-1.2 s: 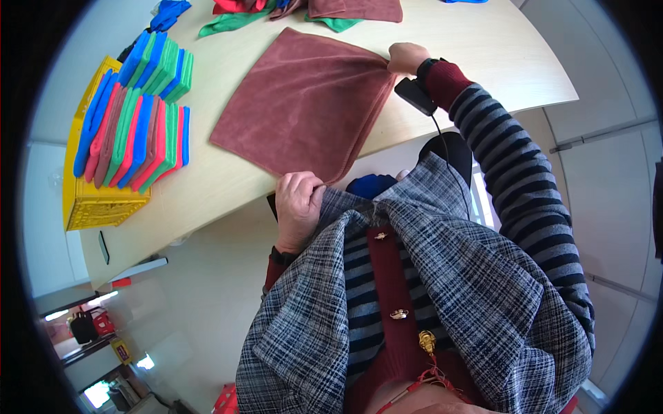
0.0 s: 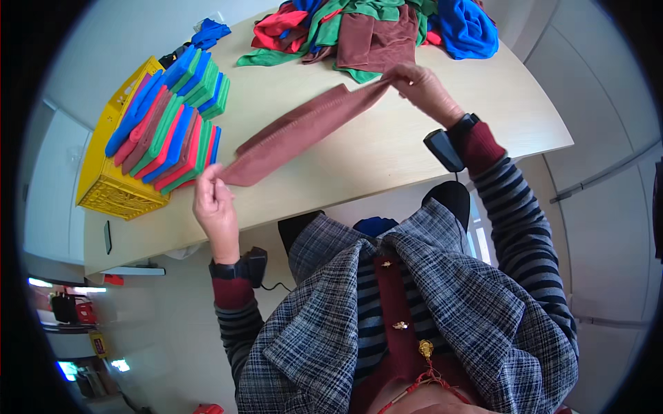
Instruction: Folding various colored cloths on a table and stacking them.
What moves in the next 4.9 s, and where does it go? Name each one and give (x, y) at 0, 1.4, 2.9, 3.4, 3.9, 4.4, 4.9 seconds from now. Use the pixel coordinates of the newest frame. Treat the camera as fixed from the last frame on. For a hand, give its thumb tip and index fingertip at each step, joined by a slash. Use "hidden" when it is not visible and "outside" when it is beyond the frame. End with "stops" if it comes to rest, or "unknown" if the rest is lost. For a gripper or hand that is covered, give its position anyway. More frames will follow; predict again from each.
brown cloth: (300, 129) (333, 136) (335, 148) stops
left hand: (217, 180)/(216, 166) (257, 192)/(262, 186) (289, 182)/(283, 158) (296, 152)/(287, 131) (311, 124)/(304, 104) (290, 117)/(278, 104) (306, 153)/(292, 133)
right hand: (391, 85)/(383, 77) (412, 163)/(408, 159) (387, 145)/(394, 123) (361, 126)/(369, 102) (323, 119)/(325, 98) (360, 99)/(367, 84) (349, 144)/(352, 117)

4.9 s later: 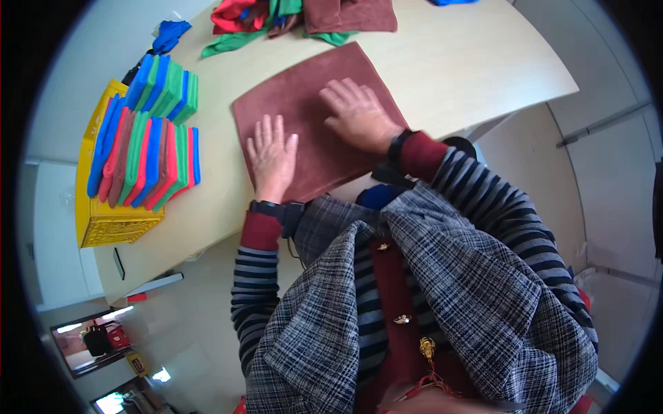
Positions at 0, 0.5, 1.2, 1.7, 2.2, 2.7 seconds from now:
left hand: (290, 135)/(272, 117) (277, 167)/(260, 150) (276, 211)/(274, 195) (253, 205)/(252, 201) (244, 133)/(238, 130) (254, 164)/(234, 156)
right hand: (335, 116)/(333, 87) (378, 122)/(376, 97) (404, 154)/(389, 131) (409, 129)/(400, 124) (359, 69)/(364, 63) (376, 97)/(380, 80)

